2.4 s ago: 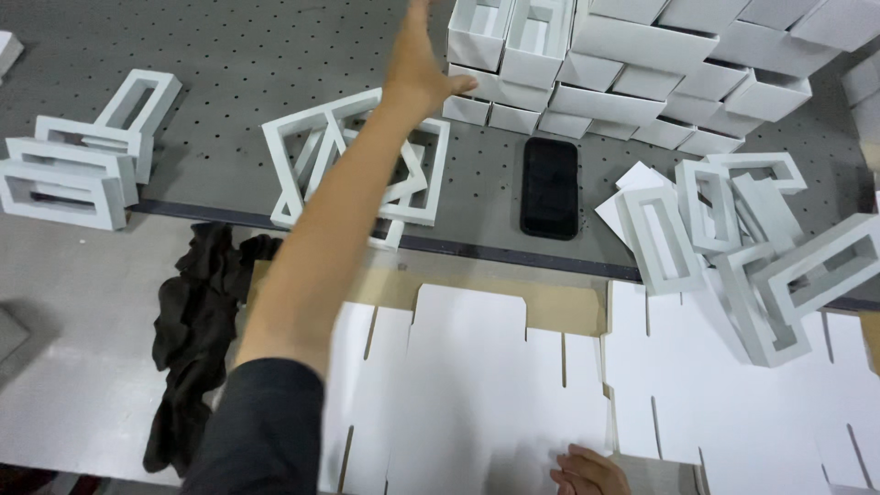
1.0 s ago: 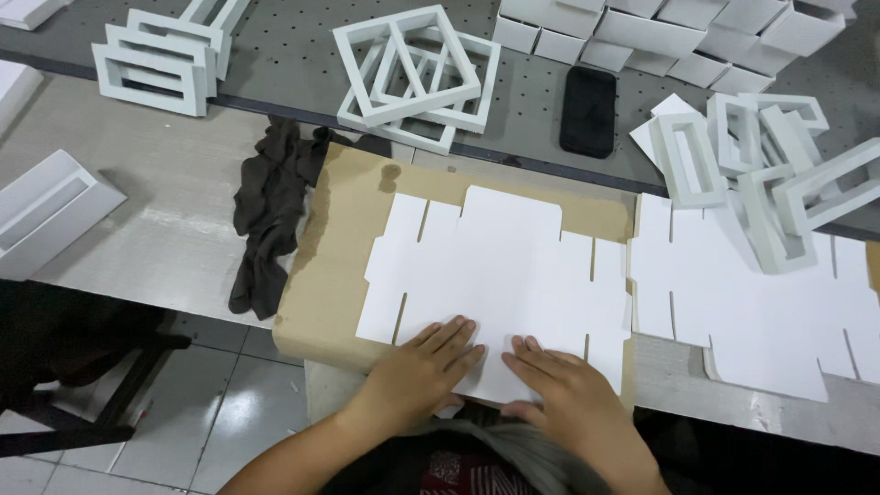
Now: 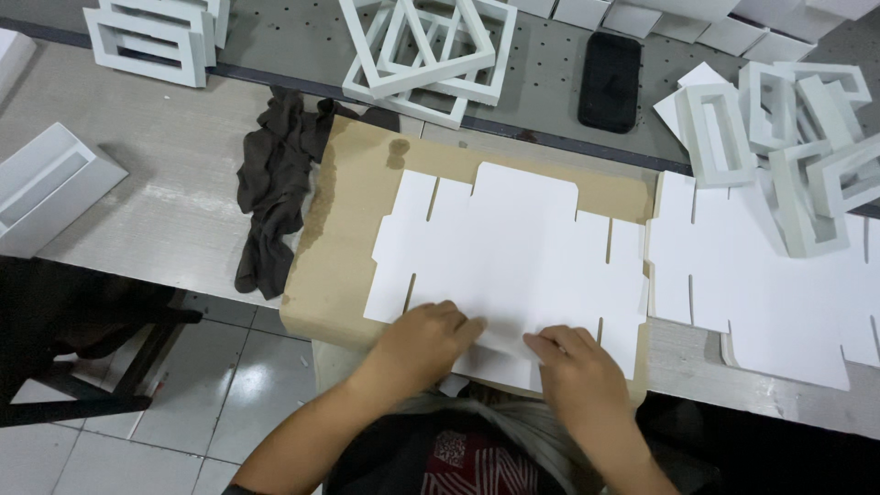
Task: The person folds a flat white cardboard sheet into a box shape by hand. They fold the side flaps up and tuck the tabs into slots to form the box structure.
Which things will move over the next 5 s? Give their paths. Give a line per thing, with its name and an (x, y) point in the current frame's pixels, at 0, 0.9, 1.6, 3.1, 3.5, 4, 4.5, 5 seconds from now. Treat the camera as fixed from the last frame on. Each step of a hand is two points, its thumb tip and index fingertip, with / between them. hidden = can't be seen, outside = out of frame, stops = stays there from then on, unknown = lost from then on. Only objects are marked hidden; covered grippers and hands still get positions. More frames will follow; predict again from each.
left hand: (447, 339)/(471, 330) (469, 314)/(476, 301) (476, 271)/(503, 252) (512, 305)/(520, 257) (510, 308)/(519, 258) (294, 281)/(277, 221) (444, 345)/(457, 336) (464, 366)/(484, 335)
right hand: (551, 362)/(528, 340) (529, 327)/(533, 304) (544, 284)/(540, 251) (515, 301)/(532, 267) (522, 295)/(529, 266) (560, 325)/(537, 317) (595, 309)/(556, 294) (504, 366)/(524, 293)

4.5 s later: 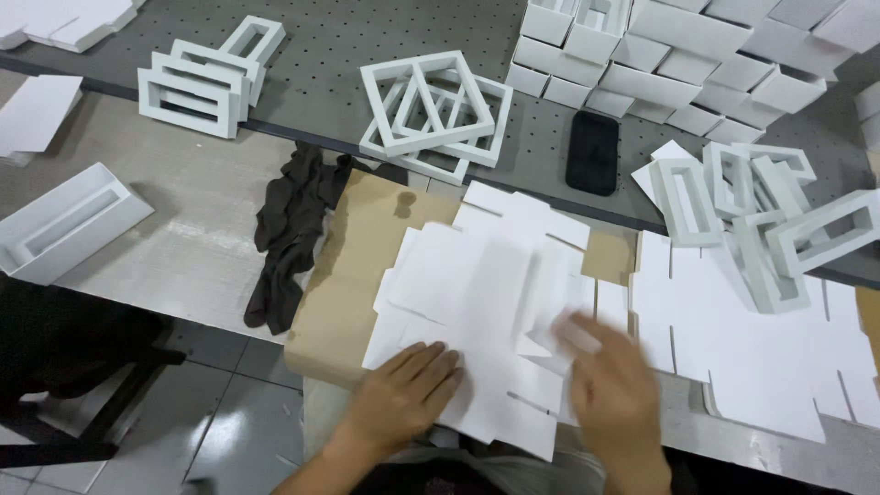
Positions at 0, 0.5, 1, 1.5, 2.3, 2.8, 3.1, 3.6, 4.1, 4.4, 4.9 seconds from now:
white die-cut cardboard box blank: (492, 313) (505, 307) (506, 306) (505, 299) (507, 297) (509, 293) (510, 293) (509, 294) (509, 294) (515, 297) (513, 336)
left hand: (446, 380)/(458, 373) (462, 405)/(482, 375) (474, 398)/(491, 380) (481, 365)/(494, 334) (488, 358)/(494, 355) (496, 322)/(516, 303) (507, 322)/(520, 300) (514, 328)/(526, 306) (512, 330)/(527, 309) (483, 304)/(497, 256) (442, 346)/(448, 324)
right hand: (585, 349)/(550, 334) (500, 406)/(520, 336) (621, 362)/(603, 336) (526, 369)/(514, 352) (516, 369)/(517, 348) (520, 320)/(534, 304) (514, 324)/(532, 290) (516, 325)/(531, 288) (514, 329)/(533, 287) (522, 341)/(521, 310) (656, 363)/(622, 369)

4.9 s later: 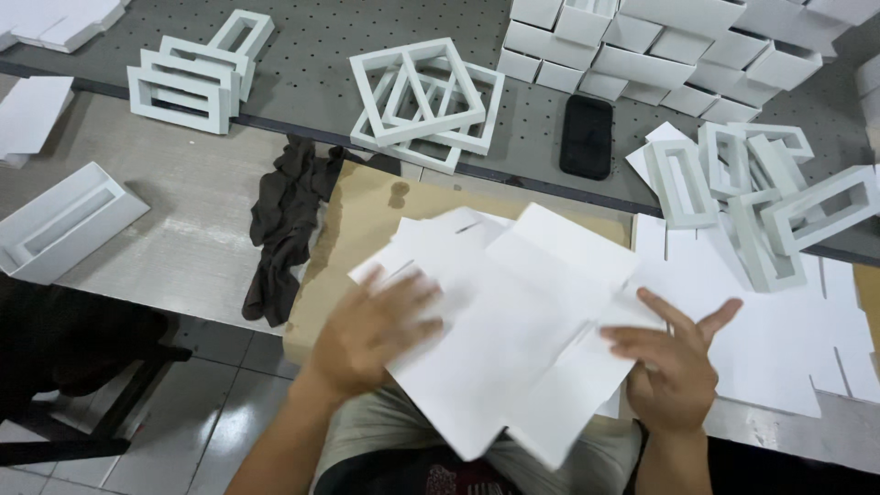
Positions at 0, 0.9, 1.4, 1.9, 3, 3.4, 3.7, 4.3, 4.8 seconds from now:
white die-cut cardboard box blank: (506, 323) (504, 296) stops
left hand: (436, 335)/(441, 313) (458, 368)/(470, 366) (466, 330)/(488, 305) (480, 343)/(492, 325) (478, 320)/(496, 308) (484, 296)/(505, 274) (492, 295)/(507, 275) (510, 327)/(513, 280) (509, 325)/(514, 277)
right hand: (650, 347)/(616, 353) (551, 381)/(522, 352) (529, 337)/(537, 305) (530, 347)/(526, 321) (544, 321)/(538, 318) (543, 309)/(553, 280) (539, 309)/(536, 301) (516, 321)/(520, 291) (520, 324)/(519, 289)

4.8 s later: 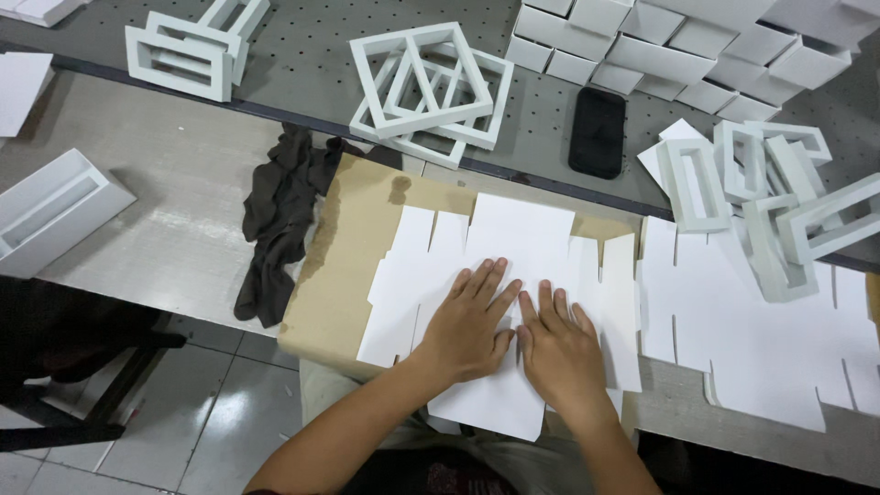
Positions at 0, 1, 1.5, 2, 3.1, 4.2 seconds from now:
white die-cut cardboard box blank: (509, 298) (558, 278) (524, 276) (499, 276) stops
left hand: (510, 331)/(518, 282) (433, 360)/(451, 342) (486, 374)/(487, 379) (487, 353)/(492, 333) (500, 370)/(500, 334) (512, 317)/(521, 290)
right hand: (522, 329)/(522, 293) (628, 304)/(605, 312) (512, 403)/(509, 369) (519, 355)/(549, 335) (515, 382)/(514, 338) (516, 312)/(527, 275)

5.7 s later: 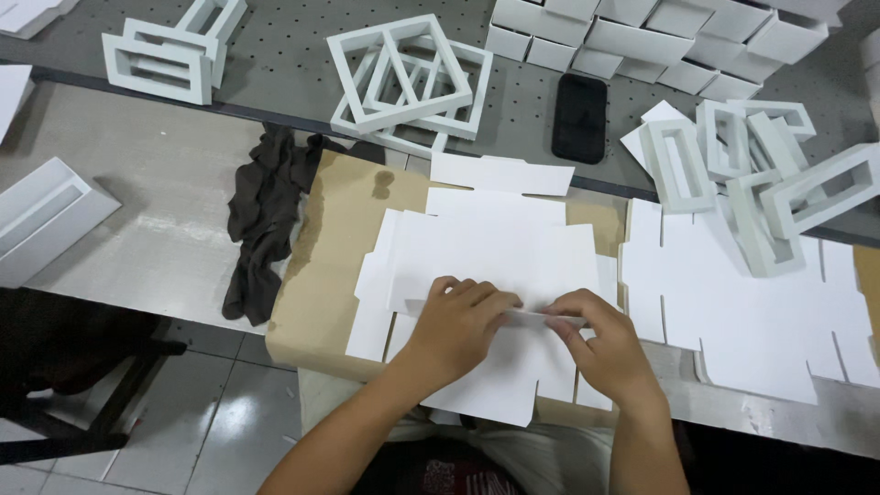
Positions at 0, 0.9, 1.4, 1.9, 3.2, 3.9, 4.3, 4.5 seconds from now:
white die-cut cardboard box blank: (492, 268) (492, 269) (492, 267) (485, 267) (486, 268) (486, 268) (483, 268) (467, 306)
left hand: (504, 315)/(510, 308) (507, 314)/(505, 319) (504, 323)/(501, 314) (487, 348)/(490, 346) (463, 366)/(475, 303) (468, 356)/(478, 319) (469, 372)/(474, 322) (499, 402)/(518, 363)
right hand: (547, 320)/(546, 314) (509, 322)/(519, 301) (521, 326)/(507, 317) (511, 358)/(506, 342) (505, 353)/(495, 345) (490, 358)/(495, 341) (529, 335)/(521, 314) (585, 303)/(576, 305)

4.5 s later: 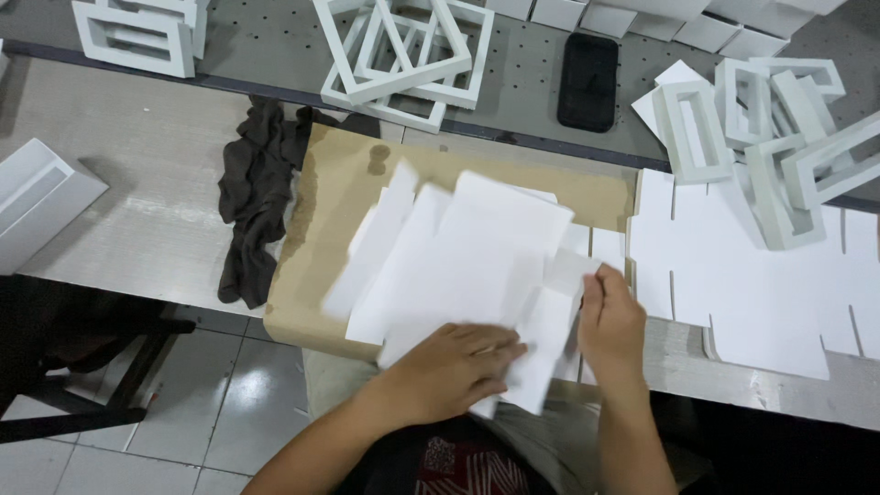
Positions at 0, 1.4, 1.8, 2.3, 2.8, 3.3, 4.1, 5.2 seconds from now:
left hand: (504, 383)/(523, 344) (524, 363)/(533, 314) (526, 362)/(539, 311) (526, 362)/(542, 320) (326, 273)/(328, 261) (369, 325)/(406, 282) (408, 344)/(402, 296) (417, 288)/(416, 270)
right hand: (592, 281)/(583, 283) (562, 340)/(560, 334) (557, 328)/(558, 311) (552, 327)/(555, 322) (564, 347)/(563, 351) (562, 344)/(565, 344) (574, 347)/(566, 340) (572, 343)/(568, 339)

